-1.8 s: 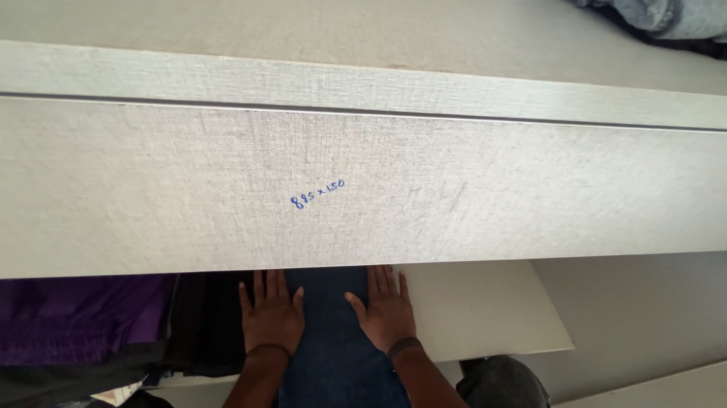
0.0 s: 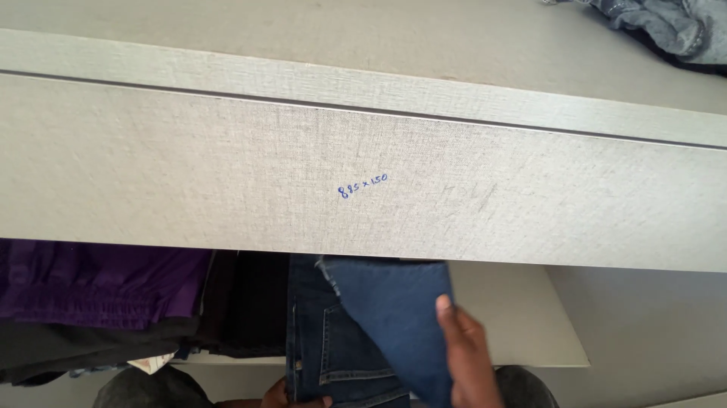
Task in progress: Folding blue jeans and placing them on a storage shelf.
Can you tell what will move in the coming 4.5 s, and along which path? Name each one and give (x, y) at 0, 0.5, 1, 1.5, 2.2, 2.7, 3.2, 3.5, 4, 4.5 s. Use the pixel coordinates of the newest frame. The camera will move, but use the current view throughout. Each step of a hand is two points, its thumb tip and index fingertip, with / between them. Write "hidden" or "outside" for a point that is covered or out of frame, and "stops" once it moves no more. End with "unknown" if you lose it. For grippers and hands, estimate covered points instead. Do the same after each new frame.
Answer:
blue jeans: (366, 331) (377, 316) (376, 311) (372, 303) (372, 303) (372, 303) (372, 303) (372, 303) (385, 311) (389, 302)
right hand: (441, 304)/(429, 318) (578, 255)/(573, 255) (490, 277)/(496, 279) (385, 312)/(407, 285) (373, 306)/(398, 279) (330, 317)/(345, 288) (389, 306)/(416, 284) (468, 292)/(500, 287) (536, 289)/(552, 295) (322, 300)/(334, 285)

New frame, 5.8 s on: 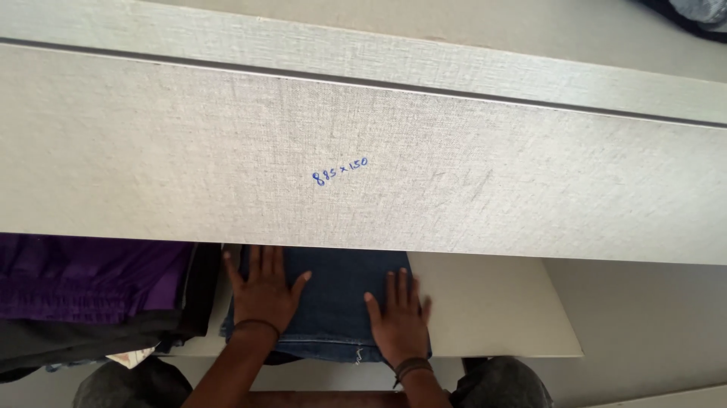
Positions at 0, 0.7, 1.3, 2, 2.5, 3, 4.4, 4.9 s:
blue jeans: (333, 304) (311, 302) (309, 331) (331, 329) (331, 334) (330, 340) (332, 329) (332, 329)
left hand: (309, 277)/(280, 245) (260, 270)/(233, 264) unknown
right hand: (366, 296)/(395, 275) (373, 343)/(387, 343) (413, 273)/(416, 269) (353, 340)/(393, 353) (348, 340)/(399, 337) (348, 351)/(393, 337) (328, 287)/(355, 259) (338, 271)/(364, 249)

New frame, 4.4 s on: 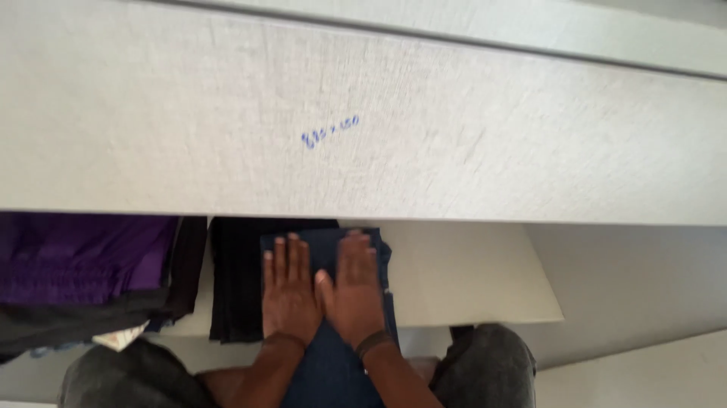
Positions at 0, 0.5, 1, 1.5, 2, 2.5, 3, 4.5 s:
blue jeans: (329, 331) (329, 331) (324, 301) (334, 307) (337, 319) (331, 320) (332, 325) (332, 316)
left hand: (320, 280)/(300, 246) (313, 259)/(285, 231) (287, 275)/(269, 293) (289, 296)/(270, 314) (294, 328)/(287, 352) (289, 366)/(279, 393) (312, 371)/(299, 396) (356, 345)/(339, 301)
right hand: (321, 275)/(347, 245) (330, 258)/(357, 235) (366, 271)/(379, 280) (375, 295)/(393, 316) (387, 314)/(394, 345) (392, 366)/(410, 387) (396, 392)/(394, 398) (310, 340)/(325, 293)

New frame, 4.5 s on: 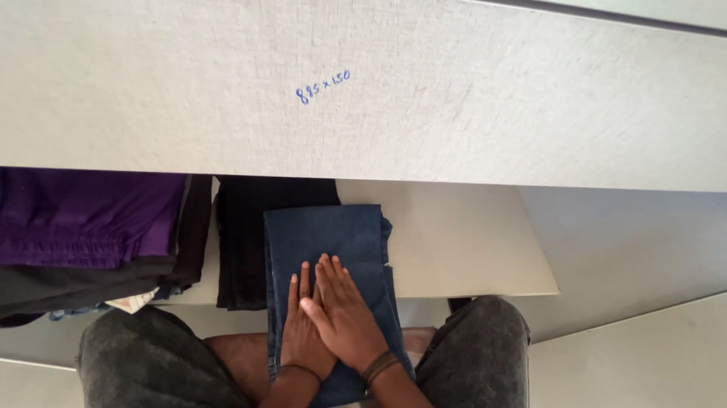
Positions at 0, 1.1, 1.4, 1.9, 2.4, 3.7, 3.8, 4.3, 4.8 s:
blue jeans: (335, 255) (335, 255) (335, 255) (335, 255) (335, 255) (327, 266) (320, 268) (327, 276) (322, 277)
left hand: (351, 309)/(335, 269) (303, 251)/(276, 220) (320, 254)/(303, 224) (274, 251)/(252, 219) (261, 254)/(237, 229) (325, 277)/(292, 271) (298, 284)/(259, 285) (307, 299)/(250, 306) (276, 243)/(258, 245)
right hand: (306, 302)/(321, 262) (334, 241)/(365, 218) (319, 249)/(330, 225) (307, 257)/(340, 229) (313, 258)/(342, 234) (398, 268)/(375, 296) (382, 272)/(378, 298) (361, 303)/(392, 308) (368, 283)/(386, 297)

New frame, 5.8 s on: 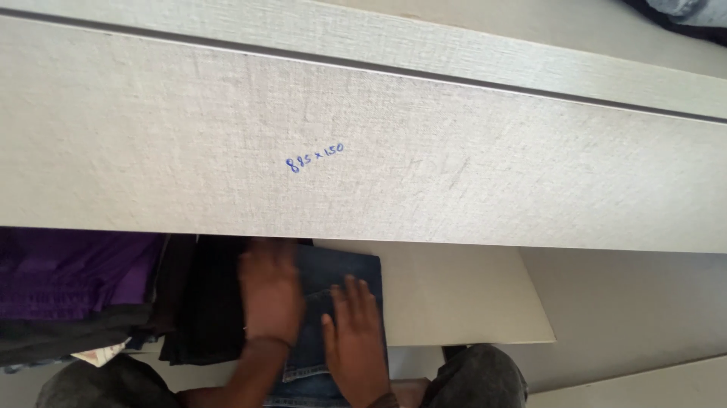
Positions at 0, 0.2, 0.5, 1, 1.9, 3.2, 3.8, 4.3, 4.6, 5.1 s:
left hand: (282, 275)/(272, 246) (313, 293)/(302, 262) (316, 278)/(284, 250) (254, 250)/(245, 248) (263, 270)/(276, 256) (253, 234)/(243, 239) (297, 268)/(296, 251) (302, 278)/(273, 250) (310, 318)/(299, 278) (288, 336)/(255, 299)
right hand: (329, 320)/(344, 291) (315, 315)/(323, 282) (328, 292)/(360, 270) (331, 292)/(363, 272) (276, 277)/(284, 269) (246, 312)/(277, 272) (297, 293)/(308, 263) (333, 272)/(365, 253) (305, 304)/(318, 281) (325, 325)/(357, 293)

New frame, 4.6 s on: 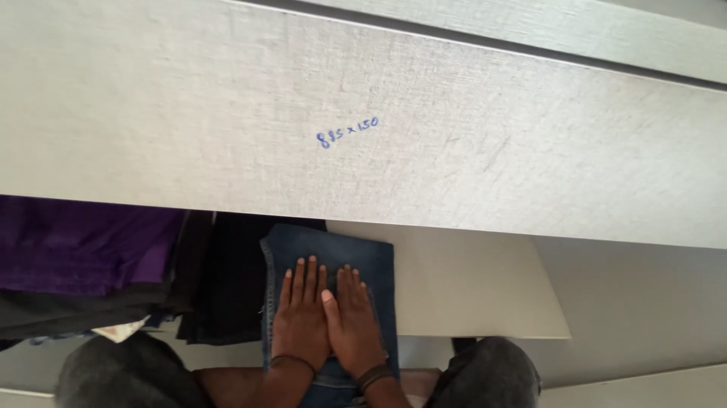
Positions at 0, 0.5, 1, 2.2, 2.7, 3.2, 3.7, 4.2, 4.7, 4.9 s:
blue jeans: (333, 312) (333, 312) (333, 312) (324, 314) (352, 309) (323, 311) (318, 313) (324, 313) stops
left hand: (328, 305)/(318, 265) (306, 323)/(274, 285) (324, 337)/(285, 299) (420, 329)/(378, 257) (320, 331)/(287, 340) (265, 305)/(255, 316) (271, 349)/(246, 355) (283, 345)/(268, 362) (272, 341)/(272, 314) (266, 358)/(258, 329)
right hand: (324, 292)/(337, 268) (344, 313)/(376, 282) (326, 334)/(364, 299) unknown

